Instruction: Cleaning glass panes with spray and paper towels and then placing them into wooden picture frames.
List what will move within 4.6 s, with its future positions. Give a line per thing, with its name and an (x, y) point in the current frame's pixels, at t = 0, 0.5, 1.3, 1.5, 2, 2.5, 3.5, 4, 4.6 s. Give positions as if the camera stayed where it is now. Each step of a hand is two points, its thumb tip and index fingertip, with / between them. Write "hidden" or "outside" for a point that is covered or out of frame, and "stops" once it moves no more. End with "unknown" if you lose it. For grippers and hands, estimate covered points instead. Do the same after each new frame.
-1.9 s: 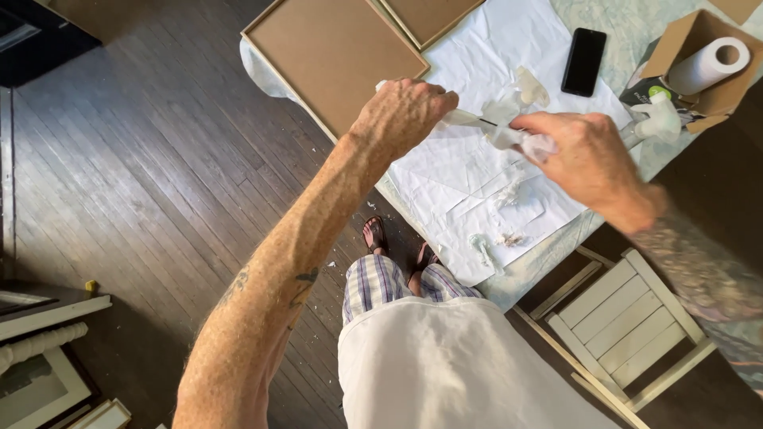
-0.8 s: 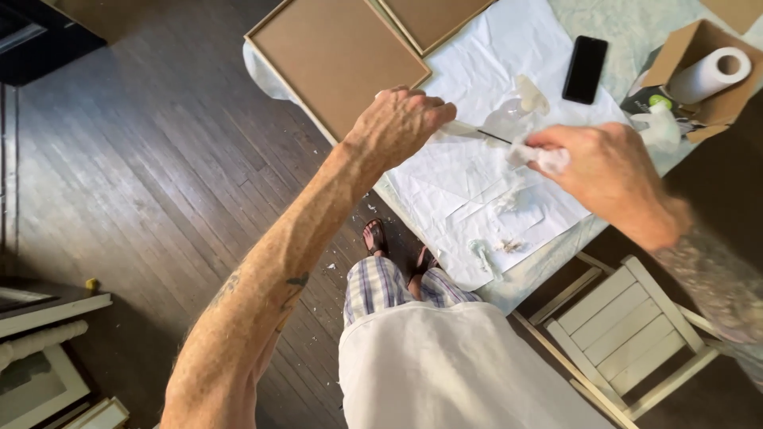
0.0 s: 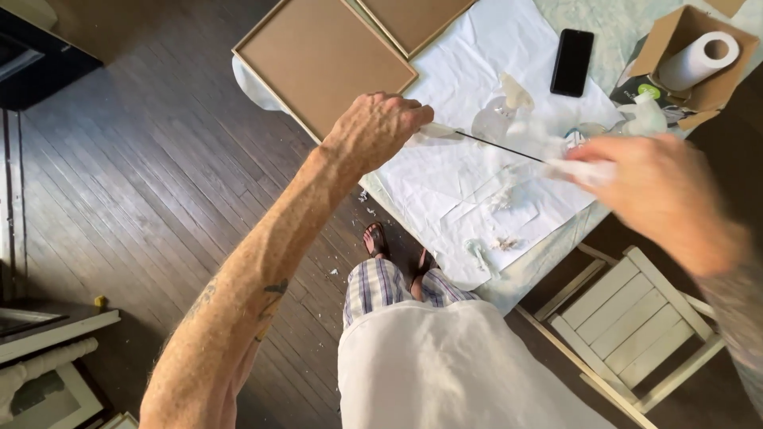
crumpled white paper towel: (575, 170) (555, 261) (520, 154) (553, 119) (528, 159) (505, 146) (488, 140) (533, 164) (574, 230)
left hand: (412, 120)/(409, 127) (427, 139)/(430, 130) (427, 118)/(438, 121) (425, 112)/(442, 115) (429, 109)/(437, 117) (431, 117)/(443, 114) (423, 120)/(431, 125) (423, 123)/(430, 123) (423, 131)/(427, 126)
right hand: (560, 182)/(563, 159) (574, 258)/(559, 259) (513, 169)/(506, 135) (550, 126)/(542, 116) (535, 156)/(523, 110) (501, 163)/(505, 123) (500, 157)/(491, 125) (549, 164)/(541, 136) (587, 239)/(573, 229)

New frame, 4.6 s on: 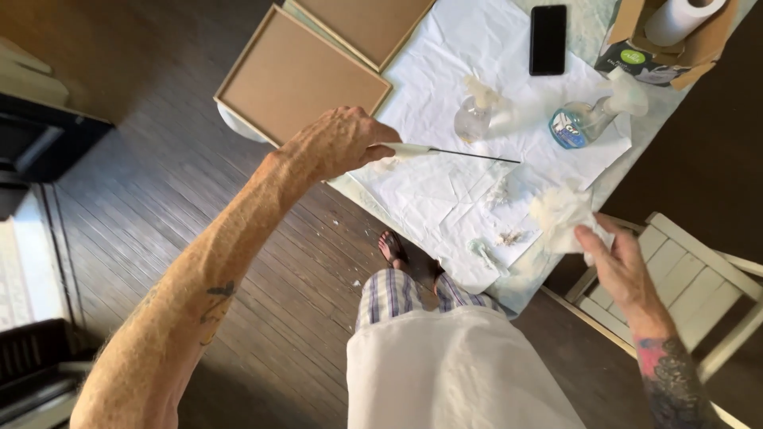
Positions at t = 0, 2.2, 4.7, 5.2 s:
clear glass pane: (432, 169) outside hidden hidden
folded white paper towel: (405, 150) outside outside outside
crumpled white paper towel: (566, 220) (239, 237) hidden hidden
left hand: (392, 152)/(396, 145) outside outside outside
right hand: (579, 229)/(567, 218) (251, 236)/(254, 238) unknown

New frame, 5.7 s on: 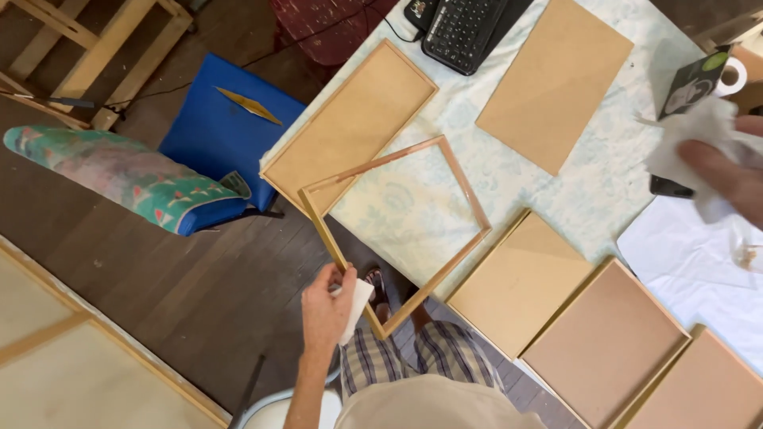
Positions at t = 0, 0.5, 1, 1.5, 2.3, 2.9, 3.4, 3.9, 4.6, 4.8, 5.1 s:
clear glass pane: (715, 161) (654, 170) (648, 171) (643, 167) (634, 162) (543, 184) (421, 236) (417, 240) (411, 226) (414, 224) (420, 217)
folded white paper towel: (355, 307) (349, 314) (349, 319) (348, 320) (349, 321) (353, 330) (386, 328) (391, 332) (345, 328) (349, 326) (355, 320)
crumpled white paper towel: (697, 149) (663, 135) (655, 138) (650, 130) (641, 133) (580, 166) (437, 233) (540, 268) (528, 324) (510, 339) (468, 340)
open wooden picture frame: (396, 229) (391, 240) (390, 239) (389, 238) (390, 238) (394, 240) (410, 240) (416, 240) (409, 226) (412, 224) (417, 217)
left hand: (352, 269)/(352, 277) (343, 279)/(343, 280) (345, 282)/(342, 283) (344, 283)/(341, 283) (347, 287)/(340, 278) (354, 294)/(333, 271) (392, 290)/(371, 258) (393, 290)/(374, 259) (354, 294)/(351, 283) (358, 292)/(352, 276) (360, 287)/(353, 276)
right hand: (685, 143)/(722, 124) (649, 126)/(679, 114) (640, 131)/(660, 117) (638, 125)/(664, 110) (627, 128)/(648, 113) (568, 162)/(587, 180) (424, 237)/(445, 226) (530, 267)/(538, 265) (521, 313)/(509, 305) (509, 325)/(491, 322) (447, 318)/(447, 317)

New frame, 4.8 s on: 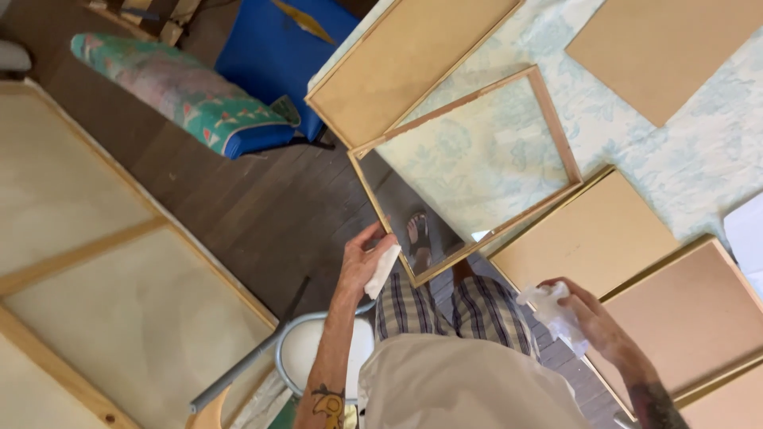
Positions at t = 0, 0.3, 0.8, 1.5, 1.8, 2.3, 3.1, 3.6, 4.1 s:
clear glass pane: (467, 172) (475, 164) (488, 165) (491, 166) (497, 166) (499, 166) (480, 154) (489, 148) (488, 145)
folded white paper towel: (383, 271) (390, 265) (411, 274) (413, 276) (415, 277) (420, 279) (400, 251) (403, 244) (404, 242)
crumpled white paper towel: (556, 312) (508, 305) (469, 310) (459, 312) (463, 314) (467, 317) (558, 135) (576, 132) (576, 131)
open wooden picture frame: (465, 172) (473, 164) (488, 165) (489, 166) (496, 166) (498, 165) (480, 154) (489, 148) (488, 145)
left hand: (395, 238)/(391, 220) (399, 233)/(393, 220) (424, 239)/(414, 225) (425, 241)/(415, 226) (427, 242)/(417, 229) (431, 243)/(425, 228) (404, 216)/(393, 214) (402, 210)/(402, 208) (404, 209)/(396, 207)
right hand: (558, 298)/(538, 290) (488, 279)/(488, 277) (448, 286)/(453, 298) (456, 281)/(451, 294) (465, 284)/(447, 293) (467, 286)/(451, 297) (561, 102)/(566, 105) (579, 105)/(578, 107) (585, 102)/(582, 103)

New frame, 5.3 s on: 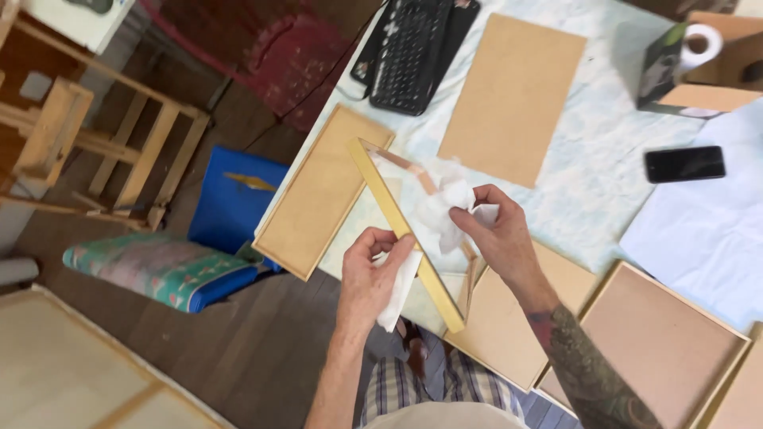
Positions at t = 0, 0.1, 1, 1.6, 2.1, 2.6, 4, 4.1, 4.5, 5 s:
clear glass pane: (427, 226) (447, 215) (545, 151) (559, 142) (545, 151) (536, 157) (659, 194) (669, 197) (609, 215) (556, 212)
folded white paper towel: (399, 290) (416, 275) (500, 216) (412, 273) (380, 291) (305, 199) (209, 303) (248, 293) (341, 367) (363, 391)
crumpled white paper towel: (455, 209) (470, 193) (578, 142) (599, 134) (579, 136) (571, 155) (729, 188) (743, 191) (670, 216) (606, 219)
open wooden picture frame: (417, 232) (432, 221) (502, 177) (429, 218) (403, 233) (383, 237) (171, 225) (221, 211) (350, 249) (361, 271)
left hand: (408, 239)/(401, 242) (427, 225)/(416, 227) (527, 164)/(507, 163) (429, 222)/(418, 230) (392, 242)/(382, 235) (320, 153)/(330, 180) (170, 199)/(215, 228) (239, 224)/(220, 224) (352, 314)/(351, 328) (372, 339)/(366, 317)
right hand: (448, 215)/(459, 203) (460, 196)/(473, 186) (593, 118)/(579, 126) (604, 115)/(615, 136) (563, 143)/(577, 140) (541, 146)/(584, 161) unknown

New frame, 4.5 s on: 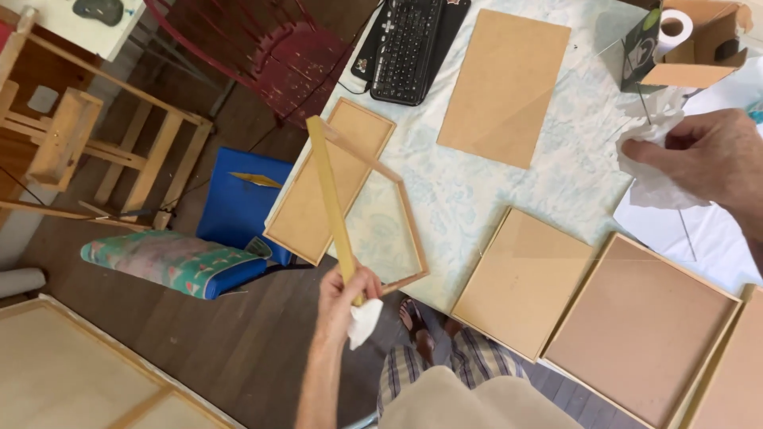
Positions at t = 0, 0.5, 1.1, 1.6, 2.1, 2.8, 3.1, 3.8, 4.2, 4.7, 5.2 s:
clear glass pane: (602, 167) (555, 167) (515, 150) (510, 153) (503, 162) (458, 194) (426, 210) (402, 225) (374, 250) (410, 224) (418, 217)
folded white paper towel: (364, 322) (384, 344) (348, 358) (354, 362) (366, 359) (381, 351) (425, 326) (403, 340) (327, 374) (386, 350) (402, 341)
crumpled white paper towel: (656, 161) (600, 168) (554, 144) (545, 147) (533, 150) (491, 173) (436, 192) (540, 222) (496, 256) (492, 205) (492, 190)
open wooden picture frame: (367, 214) (377, 236) (364, 247) (364, 248) (368, 246) (375, 239) (400, 226) (399, 225) (372, 251) (410, 224) (418, 217)
left hand: (372, 274)/(372, 287) (391, 297)/(384, 278) (346, 305)/(319, 277) (349, 307)/(324, 278) (362, 305)/(336, 276) (374, 296)/(355, 269) (420, 267)/(388, 240) (401, 280)/(380, 248) (318, 326)/(313, 316) (371, 310)/(373, 311) (389, 303)/(386, 305)
right hand: (627, 146)/(681, 171) (574, 158)/(630, 175) (530, 143)/(580, 143) (523, 142)/(568, 143) (514, 152)/(553, 157) (467, 174)/(477, 178) (413, 203)/(436, 191) (542, 203)/(535, 210) (490, 241)/(489, 253) (484, 200)/(490, 203) (483, 185)/(483, 185)

